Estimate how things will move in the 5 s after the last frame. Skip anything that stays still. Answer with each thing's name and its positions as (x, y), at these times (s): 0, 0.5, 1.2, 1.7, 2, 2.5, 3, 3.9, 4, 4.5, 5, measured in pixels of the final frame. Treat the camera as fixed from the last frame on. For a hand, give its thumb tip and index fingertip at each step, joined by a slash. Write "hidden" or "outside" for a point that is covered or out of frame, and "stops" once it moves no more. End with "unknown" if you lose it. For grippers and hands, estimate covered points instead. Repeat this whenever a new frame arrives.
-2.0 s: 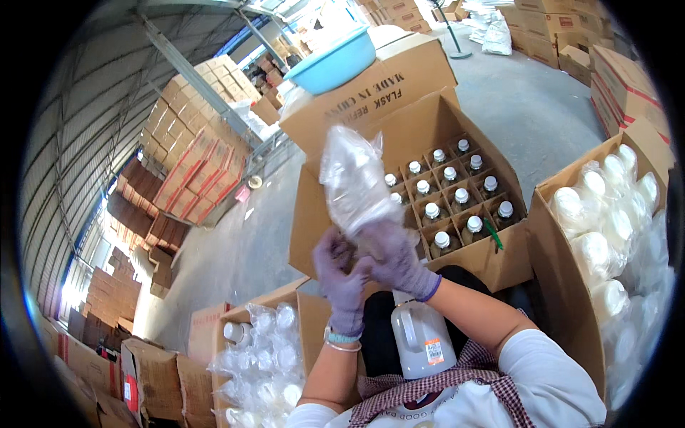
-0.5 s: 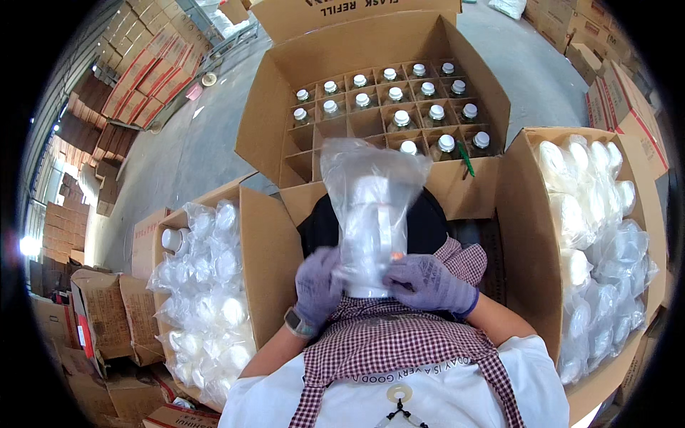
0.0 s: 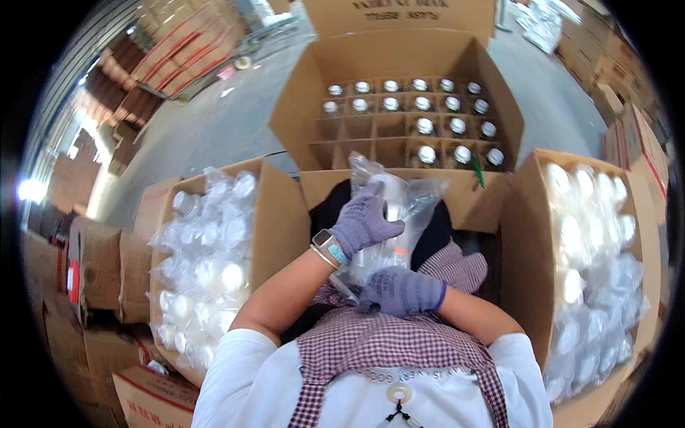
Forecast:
pale grey thermos flask: (385, 227) (183, 186) (225, 195) (225, 195) (225, 195) hidden hidden hidden hidden hidden hidden
clear plastic bag: (394, 219) (170, 184) (223, 191) (223, 191) (223, 191) hidden hidden hidden hidden hidden hidden
pale grey thermos flask body: (187, 204) (187, 204) (187, 204) (191, 215) (170, 191) (318, 198) (326, 234) (339, 204) (342, 204) (430, 133) (427, 153)
pale grey flask cup lid: (183, 201) (183, 201) (183, 201) (190, 208) (163, 169) (385, 225) (430, 152) (432, 159) stops
pale grey flask base with black centre: hidden hidden hidden hidden hidden (270, 183) (274, 188) (282, 198) (286, 197) (355, 147) (356, 150)
left hand: (397, 224)/(376, 213) (178, 214)/(167, 203) (225, 223)/(221, 220) (196, 224)/(188, 223) (163, 205)/(154, 201) (343, 265)/(336, 247) (278, 228)/(299, 231) (278, 210)/(295, 205) (281, 212)/(293, 206) (367, 168)/(359, 156) (336, 125)/(321, 117)
right hand: (374, 308)/(366, 305) (370, 291)/(359, 281) (364, 269)/(359, 271) (368, 271)/(359, 275) (367, 273)/(360, 273) (385, 225)/(393, 212) (429, 168)/(444, 132) (395, 225)/(401, 186) (394, 224)/(399, 189) (460, 184)/(482, 164) (459, 190)/(479, 177)

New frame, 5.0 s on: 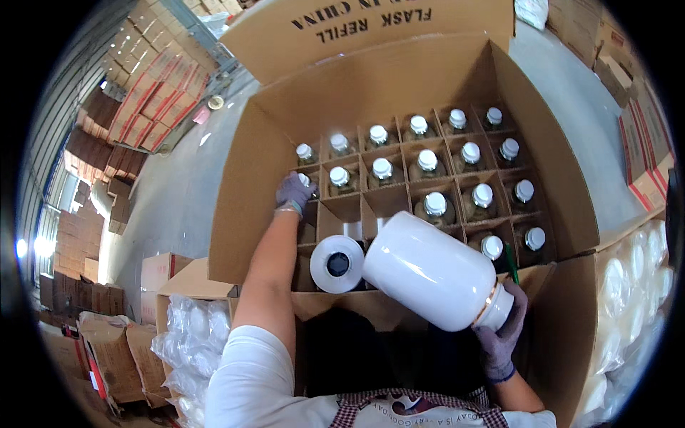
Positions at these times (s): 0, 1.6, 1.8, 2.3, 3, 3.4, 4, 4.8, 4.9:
pale grey thermos flask body: (433, 273) (357, 404) (332, 427) outside outside (318, 402) (286, 335) (379, 378) (380, 379)
pale grey flask cup lid: (441, 255) (441, 255) (441, 255) (441, 255) (441, 255) (441, 255) (360, 361) (384, 413) (384, 419)
glass flask liner with white stopper: (303, 182) hidden outside outside outside (324, 422) (311, 320) (378, 363) (381, 372)
left hand: (316, 188)/(297, 179) (321, 383)/(338, 349) (303, 393)/(326, 359) (307, 416)/(327, 380) (316, 412)/(336, 376) (286, 391)/(295, 360) (248, 371)/(258, 341) (382, 321)/(375, 300) (363, 270)/(339, 231)
right hand: (476, 329)/(506, 284) (433, 419)/(446, 381) outside outside outside outside (379, 369)/(362, 343) (399, 373)/(398, 346) (404, 371)/(403, 344)

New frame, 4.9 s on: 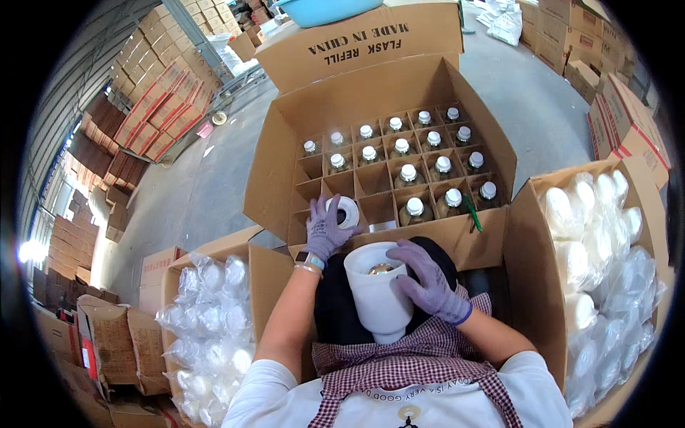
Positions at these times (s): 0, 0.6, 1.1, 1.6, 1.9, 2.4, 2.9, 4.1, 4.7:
pale grey thermos flask body: (380, 291) (383, 301) (383, 301) (383, 301) (383, 301) (383, 301) (381, 293) (373, 348) (414, 314)
pale grey flask base with black centre: (341, 214) (305, 222) (322, 224) (352, 243) (335, 245) (355, 228) (374, 251) (370, 367) (423, 290)
left hand: (357, 229)/(338, 199) (324, 256)/(318, 224) (316, 255)/(328, 234) (382, 283)/(347, 223) (375, 286)/(343, 223) (384, 283)/(362, 230) (357, 265)/(370, 255) (378, 287)/(391, 285) (411, 338)/(395, 295)
right hand: (399, 282)/(395, 255) (340, 243)/(353, 222) (350, 241)/(344, 200) (348, 256)/(346, 213) (347, 263)/(354, 216) (362, 209)/(347, 207) (393, 258)/(380, 252) (376, 374)/(337, 347) (409, 302)/(399, 272)

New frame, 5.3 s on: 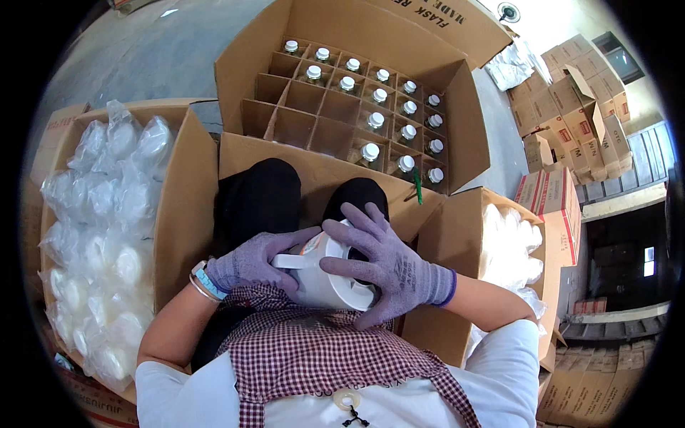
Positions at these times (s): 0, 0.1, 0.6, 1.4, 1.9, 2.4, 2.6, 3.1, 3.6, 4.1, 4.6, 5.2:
pale grey thermos flask body: (324, 273) (326, 269) (334, 238) (323, 279) (338, 261) (305, 199) (305, 216) (311, 240) (305, 244) (321, 248) stops
pale grey flask cup lid: hidden hidden hidden hidden hidden hidden (284, 134) (315, 180) (311, 180) (323, 183) stops
pale grey flask base with black centre: (355, 273) (356, 255) (350, 214) (347, 278) (365, 243) (324, 186) (321, 266) (305, 285) (302, 286) (321, 291) stops
green-handled tool: (417, 185) (417, 185) (416, 189) (405, 254) (384, 253) (410, 163) (411, 169) (412, 185) stops
clear plastic bag: hidden hidden hidden hidden hidden hidden hidden hidden (488, 312) (552, 289) (384, 96) (315, 115)
left hand: (301, 296)/(321, 231) (312, 284)/(313, 227) (312, 267)/(301, 213) (299, 266)/(334, 231) (322, 265)/(318, 230) (257, 190)/(253, 198) (313, 231)/(300, 229) (325, 268)/(315, 260) (321, 267)/(312, 260) (347, 280)/(362, 245) (379, 127)/(371, 101) (267, 107)/(280, 96)
right hand: (354, 305)/(328, 239) (351, 290)/(330, 224) (409, 180)/(423, 175) (395, 301)/(394, 300) (386, 258)/(384, 239) (407, 169)/(411, 166) (393, 174)/(402, 172) (520, 286)/(518, 292) (481, 309)/(486, 309) (614, 241)/(603, 223) (494, 55)/(472, 46) (364, 136)/(371, 125)

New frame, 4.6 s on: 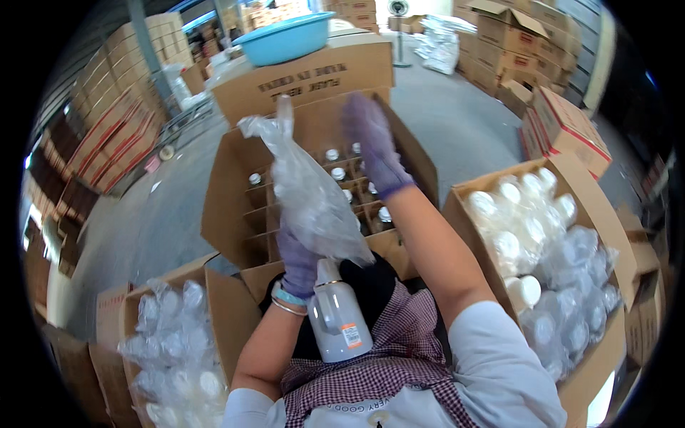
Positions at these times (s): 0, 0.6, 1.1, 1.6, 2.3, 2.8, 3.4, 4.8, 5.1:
pale grey thermos flask body: (338, 319) (338, 319) (343, 323) (332, 325) (120, 312) (141, 331) hidden hidden hidden
clear plastic bag: (310, 193) (296, 225) (341, 300) (333, 313) (114, 309) (137, 330) hidden hidden hidden
cream thermos flask body: (517, 296) (517, 296) (517, 296) (517, 296) (517, 296) (517, 296) (517, 296) (519, 295) (529, 288)
cream flask cup lid: (527, 291) (527, 291) (527, 291) (527, 291) (527, 291) (527, 291) (527, 291) (528, 293) (545, 284)
left hand: (318, 219)/(308, 200) (260, 239)/(265, 225) (329, 358)/(322, 350) (332, 302)/(320, 283) (112, 314)/(107, 317) (140, 342)/(139, 346) (138, 325)/(136, 329) (210, 282)/(204, 267) (263, 292)/(263, 267)
right hand: (350, 97)/(342, 100) (342, 217)/(341, 206) (389, 347)/(381, 342) (375, 360)/(371, 359) (378, 322)/(384, 315) (367, 309)/(369, 299) (364, 332)/(366, 331) (523, 304)/(532, 269) (539, 301)/(555, 266)

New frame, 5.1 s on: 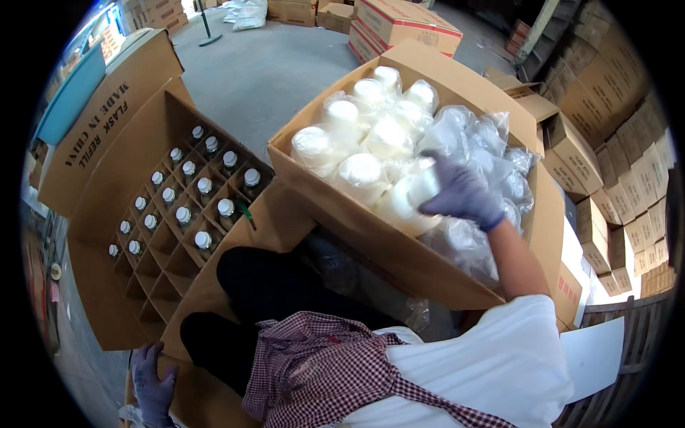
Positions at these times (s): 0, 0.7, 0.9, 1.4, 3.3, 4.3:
cream thermos flask body: (407, 203) (207, 341) (183, 353) (171, 335) (221, 288) (238, 337)
cream flask cup lid: (427, 186) (237, 328) (190, 240) (204, 239) stops
cream flask base with black centre: hidden (168, 355) (161, 388) (142, 373) (165, 297) (165, 297)
glass flask liner with white stopper: (113, 250) (113, 250) (113, 250) (113, 250) (90, 257) hidden
left hand: (173, 366)/(157, 344) (192, 356)/(187, 344) (185, 375)/(159, 382) (156, 388)/(158, 362) (97, 272)/(80, 267) (246, 387)/(214, 374)
right hand: (431, 205)/(430, 159) (272, 355)/(232, 336) (201, 246)/(179, 220) (204, 319)/(164, 293) (227, 222)/(228, 223) (231, 274)/(226, 265)

